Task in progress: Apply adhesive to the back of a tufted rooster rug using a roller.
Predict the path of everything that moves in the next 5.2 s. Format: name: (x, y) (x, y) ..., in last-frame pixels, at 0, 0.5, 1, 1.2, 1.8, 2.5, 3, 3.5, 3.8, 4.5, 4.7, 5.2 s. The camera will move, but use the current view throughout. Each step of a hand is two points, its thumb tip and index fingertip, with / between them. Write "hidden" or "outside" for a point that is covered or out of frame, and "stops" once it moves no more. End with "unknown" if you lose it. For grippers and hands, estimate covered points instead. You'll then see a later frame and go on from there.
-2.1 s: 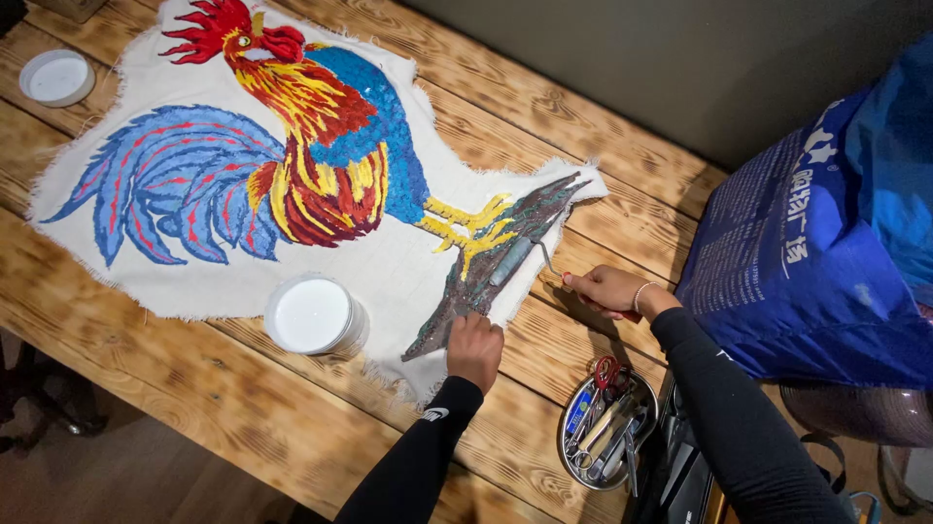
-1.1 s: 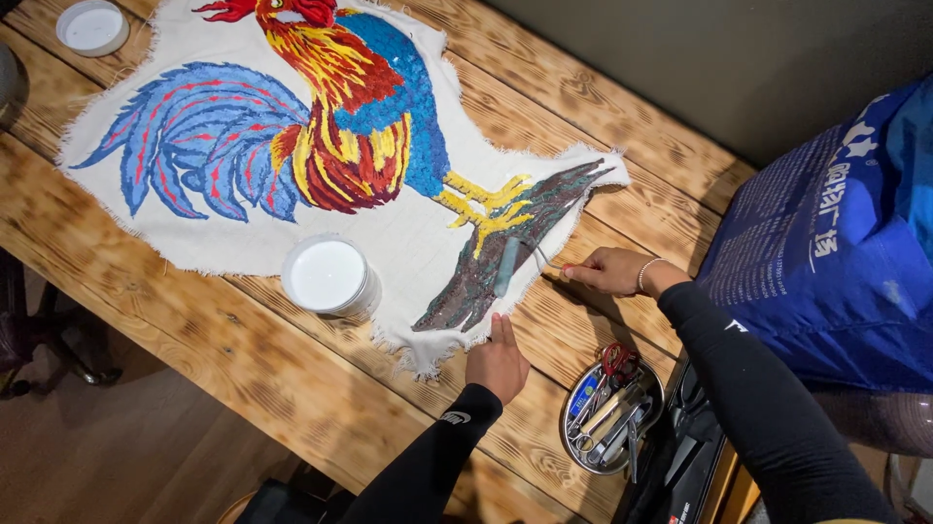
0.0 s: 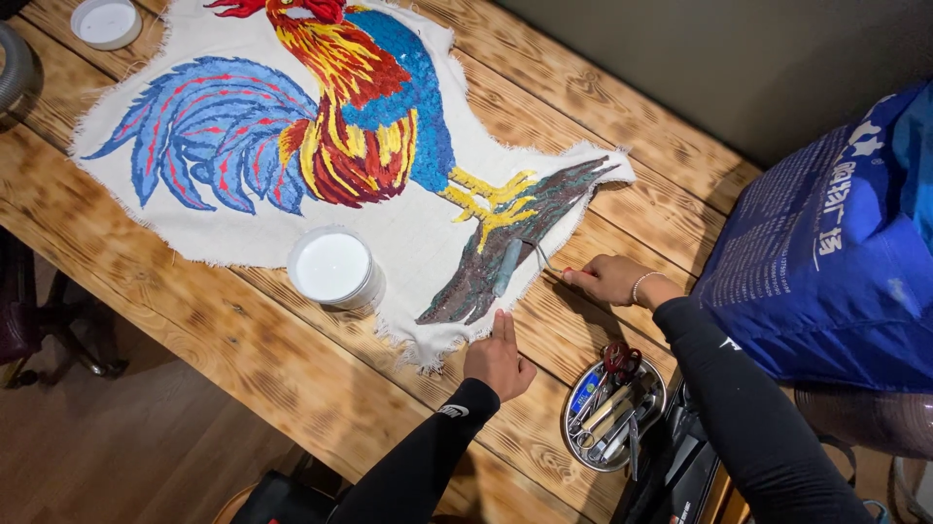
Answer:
small roller with red handle: (544, 266) (541, 266) (539, 266) (542, 267) (544, 267) (546, 269) (540, 274) (452, 245) (385, 262) (421, 254) (492, 255) (557, 272)
left hand: (519, 361)/(501, 314) (520, 362)/(500, 314) (522, 362)/(500, 313) (521, 362)/(501, 314) (521, 363)/(500, 315) (522, 360)/(501, 312) (522, 362)/(500, 313) (530, 363)/(506, 357) (538, 355)/(529, 330) (535, 354)/(526, 341) (532, 352)/(514, 345) (524, 354)/(504, 305)
right hand: (563, 275)/(585, 285) (558, 276)/(582, 294) (564, 283)/(582, 297) (564, 286)/(576, 301) (562, 286)/(591, 314) (568, 292)/(582, 310) (560, 293)/(572, 306) (471, 269)/(480, 277) (413, 281)/(435, 277) (446, 265)/(447, 299) (520, 267)/(523, 299) (566, 294)/(583, 307)

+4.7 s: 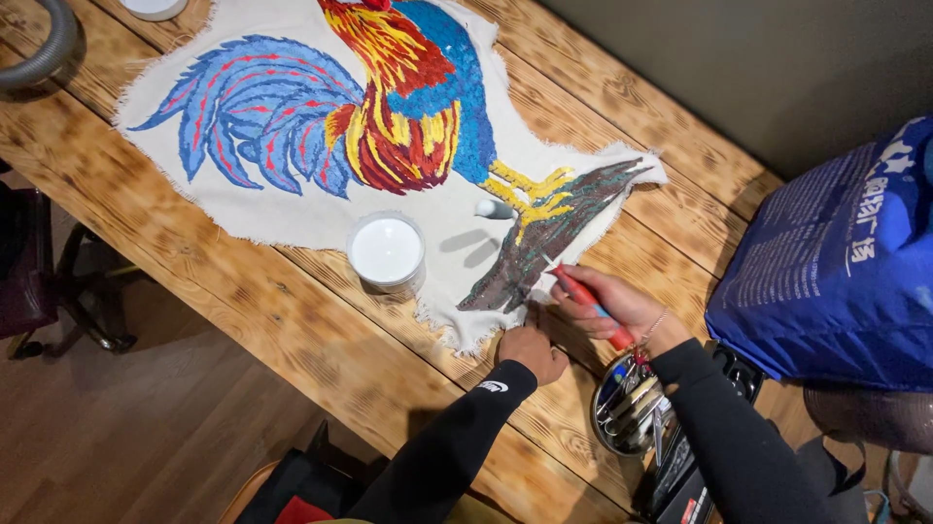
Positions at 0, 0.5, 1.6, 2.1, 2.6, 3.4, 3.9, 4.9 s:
small roller with red handle: (542, 256) (592, 277) (540, 291) (511, 308) (551, 288) (552, 286) (553, 285) (506, 326)
left hand: (556, 353)/(536, 346) (549, 355)/(531, 306) (550, 360)/(530, 308) (549, 361)/(539, 342) (550, 361)/(534, 311) (553, 365)/(535, 313) (550, 365)/(534, 310) (549, 367)/(534, 333)
right hand: (568, 270)/(571, 301) (601, 299)/(613, 313) (551, 315)/(565, 326) (535, 330)/(558, 329) (559, 314)/(571, 329) (556, 312)/(570, 329) (561, 312)/(580, 327) (555, 354)/(550, 333)

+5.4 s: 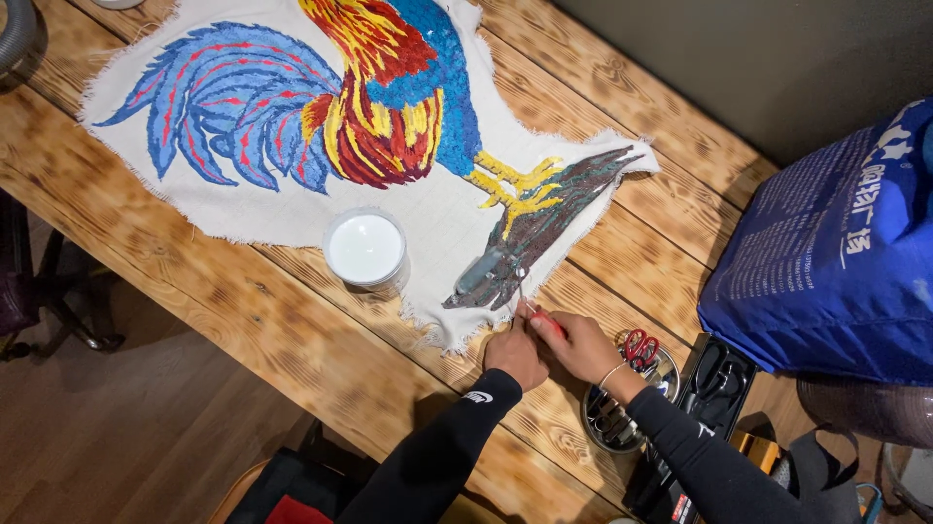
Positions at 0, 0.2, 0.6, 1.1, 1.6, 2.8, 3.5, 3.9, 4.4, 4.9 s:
small roller with red handle: (519, 293) (531, 285) (510, 288) (543, 266) (533, 271) (491, 285) (562, 256) (543, 244) (550, 233) (524, 247)
left hand: (534, 360)/(523, 315) (539, 358)/(523, 306) (536, 351)/(522, 310) (535, 355)/(521, 304) (533, 357)/(521, 305) (535, 355)/(515, 355) (529, 357)/(516, 306) stops
right hand: (533, 327)/(537, 329) (547, 305)/(557, 331) (532, 308)/(540, 323) (553, 289)/(561, 310) (547, 292)/(561, 318) (504, 300)/(524, 321) (583, 262)/(604, 279) (562, 238)/(608, 250) (561, 230)/(594, 226) (545, 247)/(579, 246)

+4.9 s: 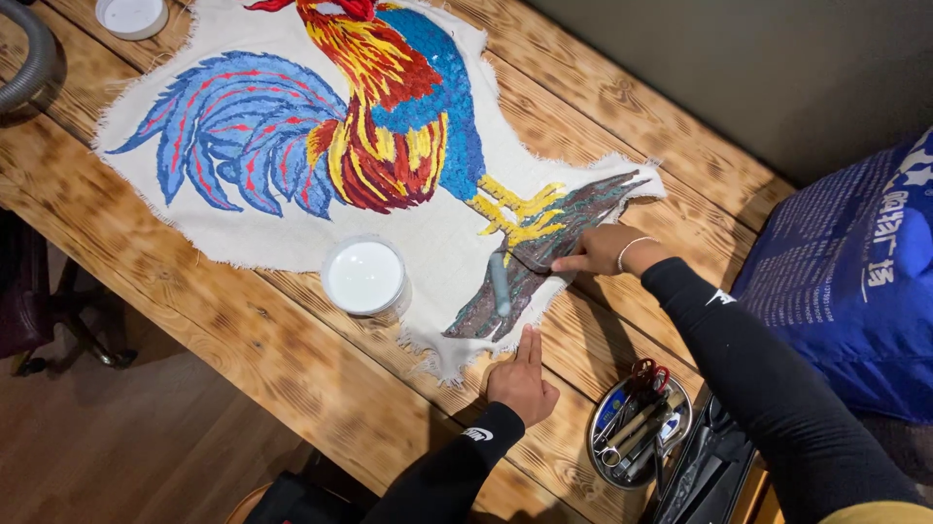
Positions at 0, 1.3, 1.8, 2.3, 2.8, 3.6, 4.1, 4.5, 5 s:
small roller with red handle: (535, 271) (538, 297) (539, 285) (538, 319) (552, 339) (374, 306) (395, 314) (424, 314) (384, 315)
left hand: (541, 386)/(527, 330) (534, 394)/(523, 339) (477, 387)/(474, 391) (466, 365)/(468, 373) (462, 396)/(450, 416) (358, 326)/(347, 247) (362, 325)/(348, 248) (344, 331)/(337, 242) (265, 222)/(280, 170)
right hand: (556, 272)/(591, 269) (551, 311)/(577, 333) (554, 297)/(572, 335) (555, 333)/(580, 371) (570, 360)/(593, 402) (391, 345)/(413, 340) (397, 366)/(420, 368) (419, 363)/(417, 381) (396, 360)/(369, 371)

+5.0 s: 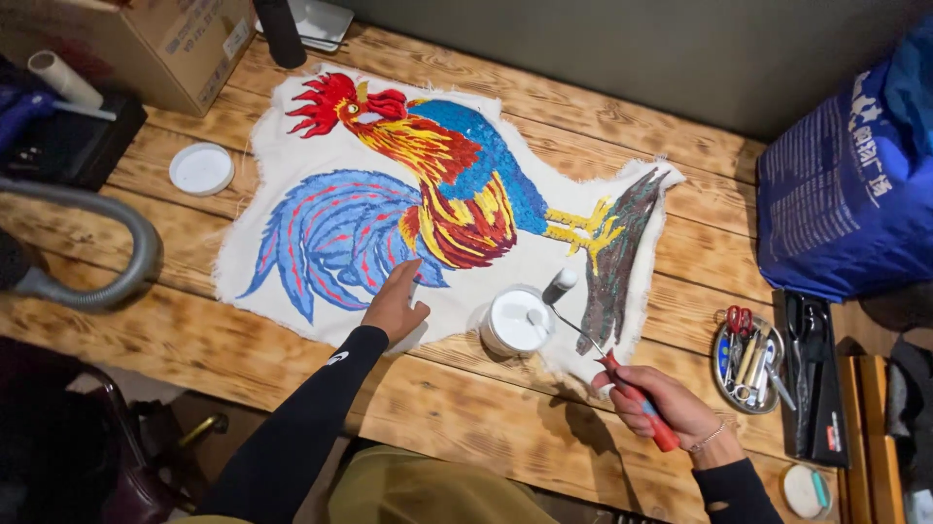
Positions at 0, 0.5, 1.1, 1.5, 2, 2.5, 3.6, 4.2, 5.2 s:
small roller with red handle: (586, 338) (506, 269) (434, 162) (391, 136) (373, 125) (385, 116) (394, 142) (410, 139) (388, 119)
left hand: (422, 307)/(416, 260) (351, 236)/(358, 211) (353, 153)/(346, 139) (337, 142)/(320, 105) (330, 147)/(299, 94) (341, 130)/(315, 87) (342, 139)/(315, 89) stops
right hand: (621, 367)/(596, 386) (528, 306)/(496, 320) (424, 188)/(416, 198) (390, 157)/(387, 173) (371, 145)/(376, 155) (380, 135)/(381, 154) (395, 162)/(402, 171) (408, 162)/(413, 173) (387, 140)/(394, 155)

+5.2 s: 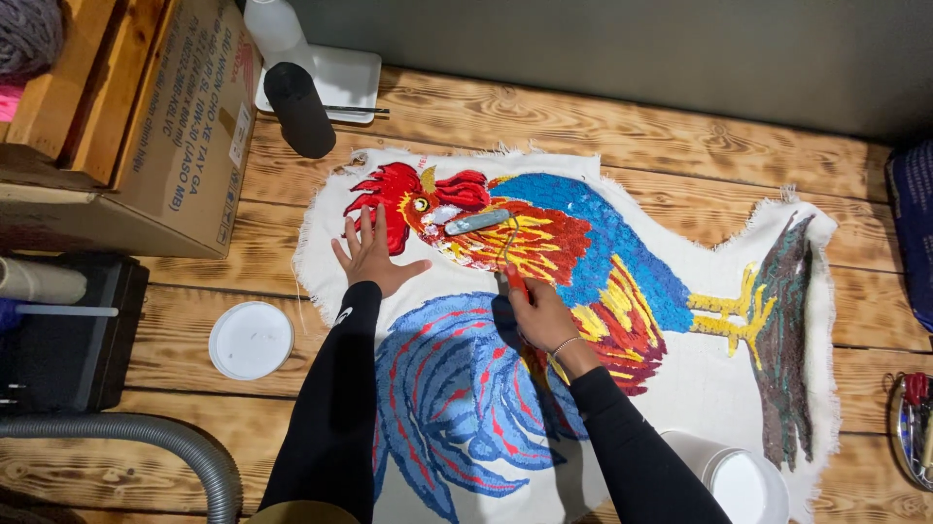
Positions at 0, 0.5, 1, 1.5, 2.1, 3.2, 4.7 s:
small roller with red handle: (501, 252) (514, 267) (532, 267) (550, 272) (593, 303) outside outside
left hand: (434, 271)/(381, 204) (434, 271)/(381, 205) (435, 272)/(384, 206) (435, 275)/(384, 207) (425, 281)/(382, 225) outside outside
right hand: (513, 289)/(515, 296) (526, 303)/(529, 312) (544, 301)/(545, 311) (552, 319)/(559, 313) (586, 359)/(591, 346) outside outside

